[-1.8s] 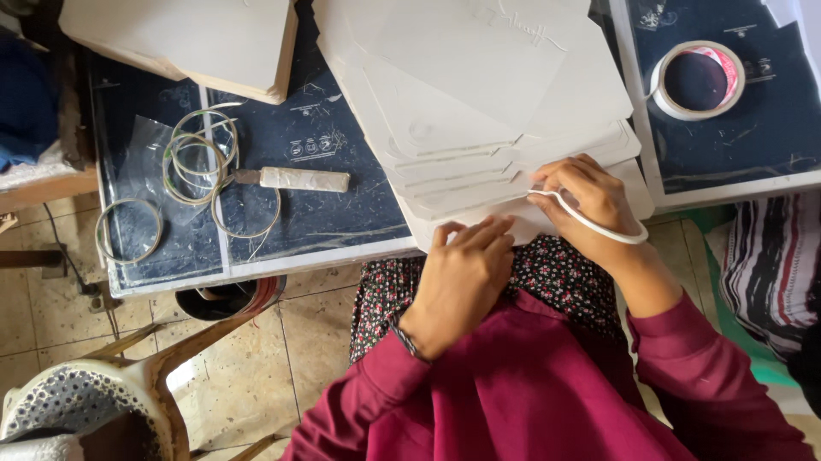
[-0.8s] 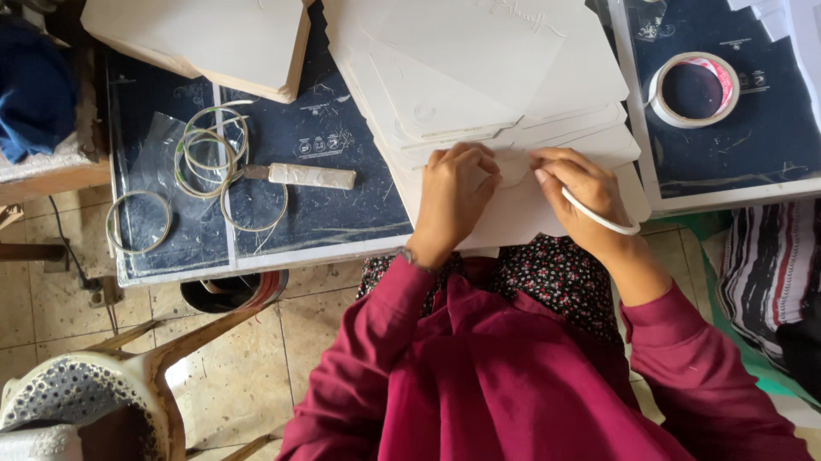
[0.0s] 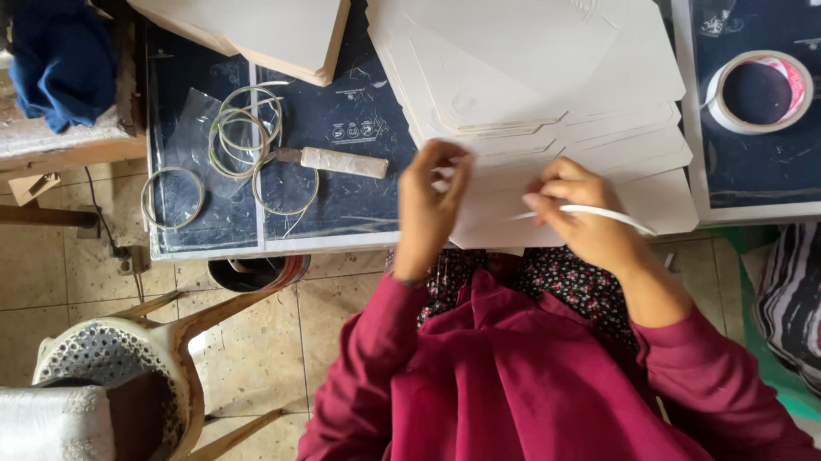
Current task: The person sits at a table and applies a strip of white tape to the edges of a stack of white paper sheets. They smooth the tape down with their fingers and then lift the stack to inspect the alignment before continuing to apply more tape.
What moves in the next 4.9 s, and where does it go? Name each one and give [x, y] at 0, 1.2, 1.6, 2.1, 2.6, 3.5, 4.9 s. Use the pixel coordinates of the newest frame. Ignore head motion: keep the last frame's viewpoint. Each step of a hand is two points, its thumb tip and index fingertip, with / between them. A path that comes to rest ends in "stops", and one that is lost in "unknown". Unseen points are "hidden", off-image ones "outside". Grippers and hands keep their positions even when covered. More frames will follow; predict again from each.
thin white tape roll: [607, 216] [644, 211] [644, 225] [635, 261] [578, 253] [636, 284] [645, 246]
fanned stack of white paper sheets: [532, 109] [532, 109] [534, 110] [535, 115] [533, 120] [533, 120] [527, 89]
left hand: [482, 159]/[476, 157] [506, 232]/[512, 208] [499, 199]/[507, 196] [547, 205]/[532, 199] [456, 226]/[451, 224] [476, 254]/[488, 247] [492, 188]/[496, 194]
right hand: [527, 196]/[540, 216] [553, 193]/[586, 195] [573, 177]/[579, 188] [595, 198]/[593, 208] [495, 233]/[513, 257] [563, 235]/[595, 248] [592, 184]/[590, 202]

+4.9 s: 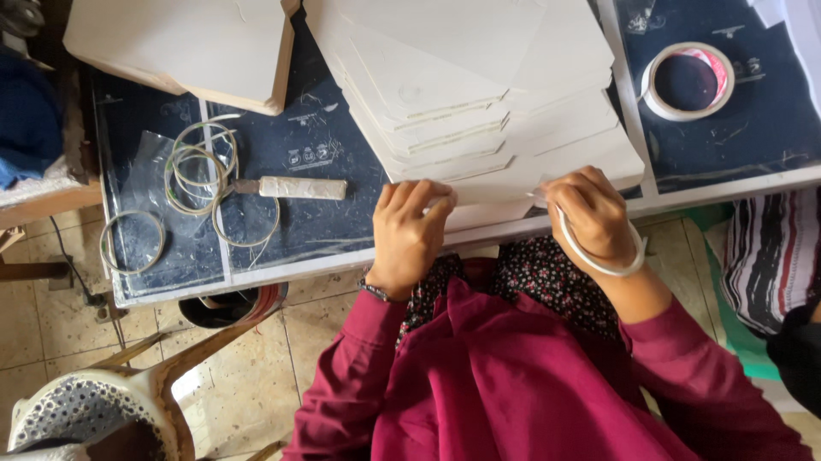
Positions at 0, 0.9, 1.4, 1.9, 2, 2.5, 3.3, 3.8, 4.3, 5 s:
thin white tape roll: [600, 239] [622, 258] [540, 217] [584, 233] [607, 228] [603, 237] [599, 244] [545, 227] [573, 234] [612, 233]
left hand: [448, 199]/[453, 204] [516, 195]/[503, 191] [418, 219]/[414, 216] [431, 231]/[417, 224] [431, 232]/[419, 225] [509, 248]/[518, 231] [509, 195]/[496, 192] [411, 200]/[406, 199] [433, 232]/[418, 225] [502, 255]/[514, 238]
right hand: [545, 184]/[545, 202] [599, 196]/[583, 221] [459, 209]/[478, 230] [513, 202]/[530, 212] [534, 198]/[554, 208] [538, 205]/[555, 210] [556, 187]/[559, 201] [467, 208]/[482, 231] [504, 205]/[523, 215] [555, 190]/[560, 205]

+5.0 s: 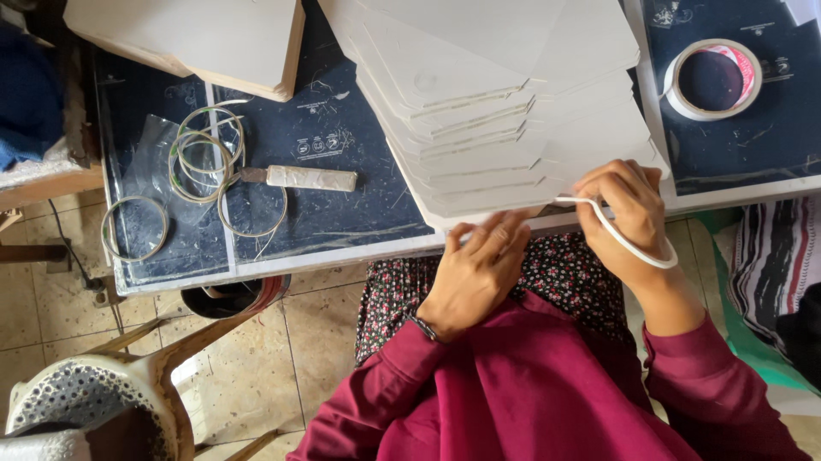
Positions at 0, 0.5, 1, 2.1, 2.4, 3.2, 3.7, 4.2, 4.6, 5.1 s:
thin white tape roll: [634, 236] [623, 235] [620, 238] [617, 242] [627, 239] [622, 244] [584, 217] [556, 228] [632, 225] [642, 239]
left hand: [518, 254]/[531, 237] [520, 193]/[515, 186] [501, 187]/[492, 179] [490, 238]/[494, 218] [519, 262]/[528, 237] [526, 195]/[513, 191] [445, 182]/[442, 175] [445, 228]/[430, 219] [449, 228]/[444, 221] [525, 261]/[539, 244]
right hand: [576, 189]/[580, 205] [560, 181]/[556, 185] [558, 190]/[560, 221] [540, 201]/[577, 210] [575, 190]/[581, 210] [579, 182]/[582, 191] [499, 205]/[515, 229] [474, 209]/[497, 229] [548, 198]/[572, 210] [582, 190]/[591, 206]

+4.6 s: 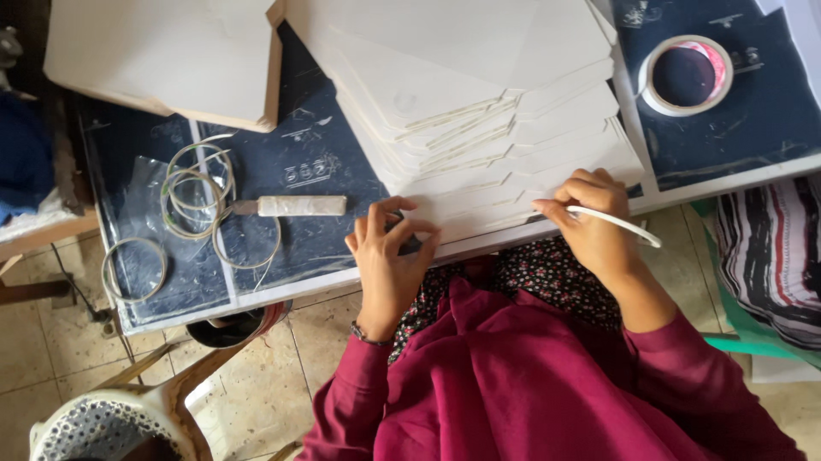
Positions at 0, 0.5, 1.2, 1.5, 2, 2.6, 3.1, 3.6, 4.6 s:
thin white tape roll: [613, 224] [623, 239] [607, 241] [621, 249] [536, 240] [605, 236] [623, 243] [610, 243] [529, 245]
left hand: [436, 243]/[431, 237] [514, 269]/[525, 251] [507, 203]/[493, 201] [501, 201]/[491, 197] [423, 239]/[413, 234] [439, 242]/[437, 239] [507, 270]/[518, 243] [509, 207]/[495, 205] [426, 243]/[416, 236]
right hand: [530, 203]/[555, 213] [562, 194]/[571, 210] [551, 187]/[555, 185] [573, 193]/[566, 225] [458, 218]/[478, 236] [524, 205]/[558, 213] [562, 193]/[564, 209] [546, 191]/[541, 188] [458, 217]/[474, 239]

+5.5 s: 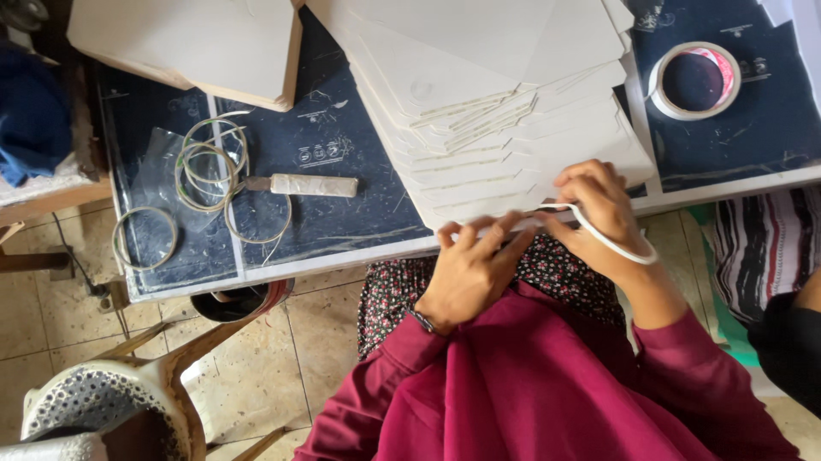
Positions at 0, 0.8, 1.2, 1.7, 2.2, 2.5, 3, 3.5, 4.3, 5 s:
thin white tape roll: [614, 234] [608, 247] [596, 227] [538, 238] [615, 227] [609, 233] [602, 213] [604, 257] [544, 223] [599, 233]
left hand: [512, 249]/[530, 231] [517, 198]/[503, 194] [469, 171]/[477, 168] [439, 229]/[425, 217] [450, 230]/[450, 226] [512, 246]/[529, 220] [510, 232]/[513, 229] [518, 198]/[505, 193] [439, 231]/[427, 224] [507, 243]/[521, 219]
right hand: [543, 207]/[567, 210] [562, 191]/[561, 200] [517, 199]/[528, 227] [465, 208]/[487, 231] [538, 201]/[567, 210] [535, 205]/[564, 209] [542, 183]/[545, 189] [574, 201]/[568, 226] [468, 210]/[489, 228] [531, 205]/[558, 212]

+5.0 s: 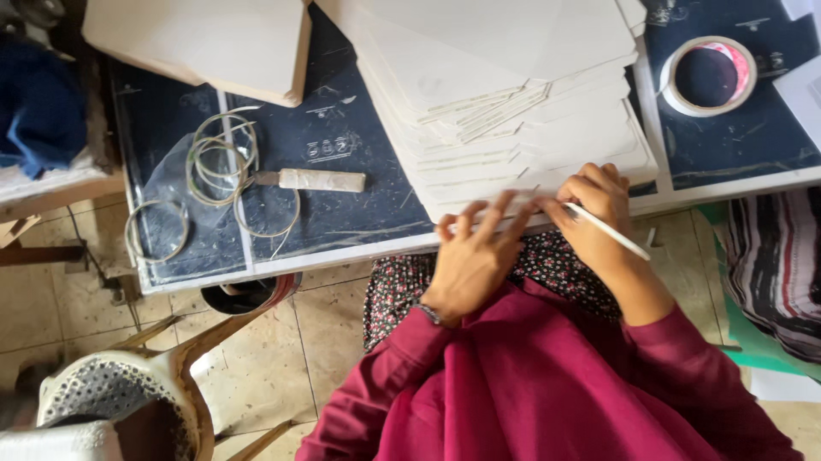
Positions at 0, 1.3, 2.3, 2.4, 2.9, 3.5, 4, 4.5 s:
thin white tape roll: [607, 230] [599, 214] [616, 229] [608, 234] [603, 235] [612, 250] [553, 233] [572, 231]
left hand: [514, 241]/[528, 217] [484, 172]/[485, 168] [459, 228]/[461, 224] [480, 233]/[488, 222] [519, 265]/[526, 231] [528, 197]/[514, 193] [429, 200]/[424, 197] [448, 227]/[435, 220]
right hand: [537, 202]/[565, 209] [524, 197]/[532, 219] [539, 199]/[571, 208] [533, 198]/[569, 209] [560, 186]/[560, 199] [579, 190]/[577, 207] [482, 208]/[495, 228] [506, 204]/[526, 214]

